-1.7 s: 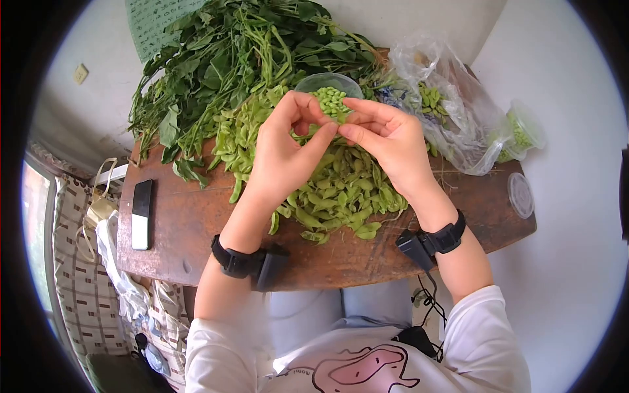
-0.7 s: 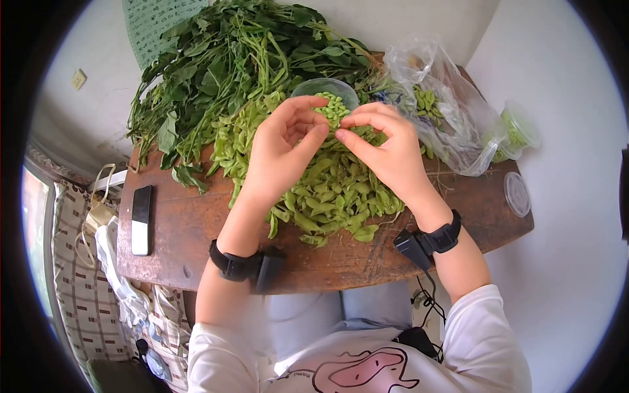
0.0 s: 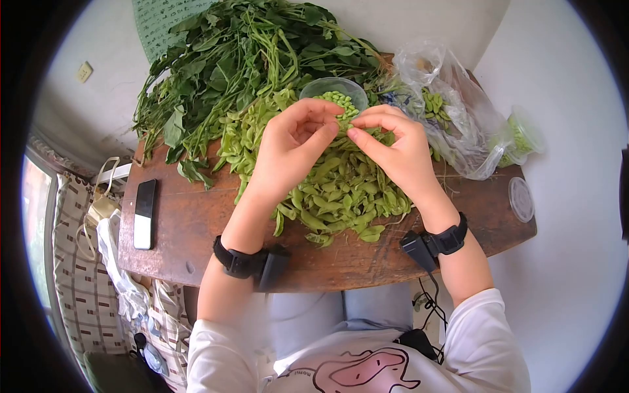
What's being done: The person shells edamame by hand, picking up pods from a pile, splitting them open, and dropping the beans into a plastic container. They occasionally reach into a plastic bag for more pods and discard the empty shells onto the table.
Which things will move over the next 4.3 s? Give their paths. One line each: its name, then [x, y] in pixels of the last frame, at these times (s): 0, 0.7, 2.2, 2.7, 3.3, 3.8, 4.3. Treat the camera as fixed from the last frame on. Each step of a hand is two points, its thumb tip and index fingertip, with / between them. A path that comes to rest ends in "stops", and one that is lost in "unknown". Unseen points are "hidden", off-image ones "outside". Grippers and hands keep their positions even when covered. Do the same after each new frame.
left hand: [333, 126]/[338, 109] [338, 130]/[336, 119] [337, 124]/[339, 116] [326, 108]/[325, 100] [313, 106]/[306, 90] [289, 89]/[286, 76] [269, 99]/[262, 80]
right hand: [351, 136]/[355, 128] [353, 131]/[352, 124] [359, 127]/[361, 121] [367, 123]/[362, 108] [360, 128]/[360, 108] [360, 125]/[362, 97] [386, 100]/[381, 96]

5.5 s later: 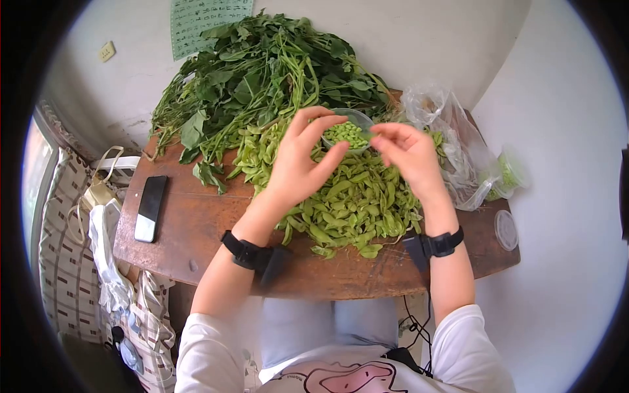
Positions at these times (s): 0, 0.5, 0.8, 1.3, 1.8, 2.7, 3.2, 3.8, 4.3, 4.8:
small green edamame pod: hidden hidden hidden [371, 169] [365, 166] [368, 167] [363, 151] [359, 158] [353, 156] [354, 159]
left hand: [344, 145]/[343, 120] [347, 148]/[345, 152] [347, 149]/[345, 154] [363, 170]/[365, 182] [356, 159]/[354, 176] [361, 165]/[355, 176] [352, 158]/[345, 149] [349, 162]/[343, 159] [343, 157]/[337, 156] [343, 162]/[347, 156]
right hand: [375, 141]/[370, 132] [378, 149]/[369, 136] [376, 156]/[370, 137] [366, 177]/[365, 162] [364, 174]/[361, 151] [364, 177]/[363, 133] [366, 159]/[367, 142] [365, 163]/[375, 166] [358, 161]/[363, 162] [357, 165]/[354, 168]

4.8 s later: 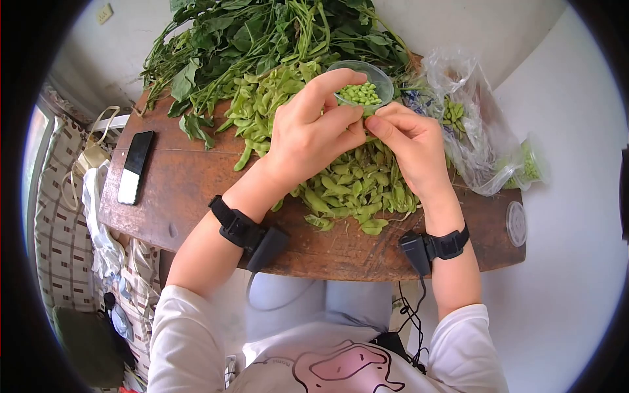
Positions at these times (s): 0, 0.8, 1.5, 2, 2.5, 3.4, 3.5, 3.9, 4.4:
shelled edamame bean: hidden [389, 100] [379, 105] [376, 106] [374, 109] [373, 109] [373, 110] [379, 105] [383, 103]
left hand: [352, 117]/[358, 110] [347, 109]/[346, 103] [361, 110]/[365, 97] [358, 109]/[364, 99] [353, 113]/[361, 104] [357, 110]/[364, 102] [356, 111]/[363, 103] [353, 107]/[362, 99] [353, 107]/[347, 101]
right hand: [369, 123]/[365, 127] [394, 105]/[382, 102] [384, 113]/[372, 105] [381, 110]/[372, 99] [378, 114]/[369, 98] [379, 116]/[373, 99] [379, 116]/[373, 100] [384, 112]/[380, 93] [390, 108]/[383, 93]

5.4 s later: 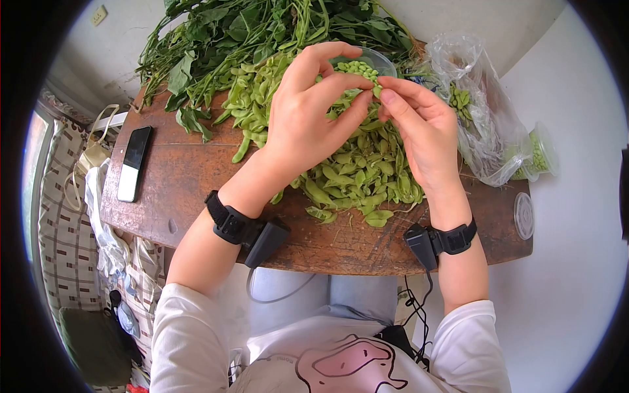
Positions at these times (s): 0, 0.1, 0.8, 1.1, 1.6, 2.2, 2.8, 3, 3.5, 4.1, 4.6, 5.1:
shelled edamame bean: [377, 91] [376, 93] [386, 88] [389, 86] [379, 89] [378, 94] [377, 93] [377, 93] [376, 89] [376, 88] [377, 90] hidden
left hand: [359, 93]/[366, 83] [357, 92]/[365, 84] [344, 86]/[345, 82] [344, 90]/[349, 86] [365, 97]/[370, 82] [363, 100]/[369, 88] [363, 100]/[369, 88] [363, 101]/[369, 88] [362, 98]/[365, 86] [365, 95]/[365, 83] [368, 98]/[367, 87] [364, 90]/[363, 87]
right hand: [387, 96]/[379, 81] [385, 96]/[378, 83] [396, 89]/[384, 69] [402, 90]/[384, 73] [391, 93]/[380, 80] [386, 99]/[381, 86] unknown

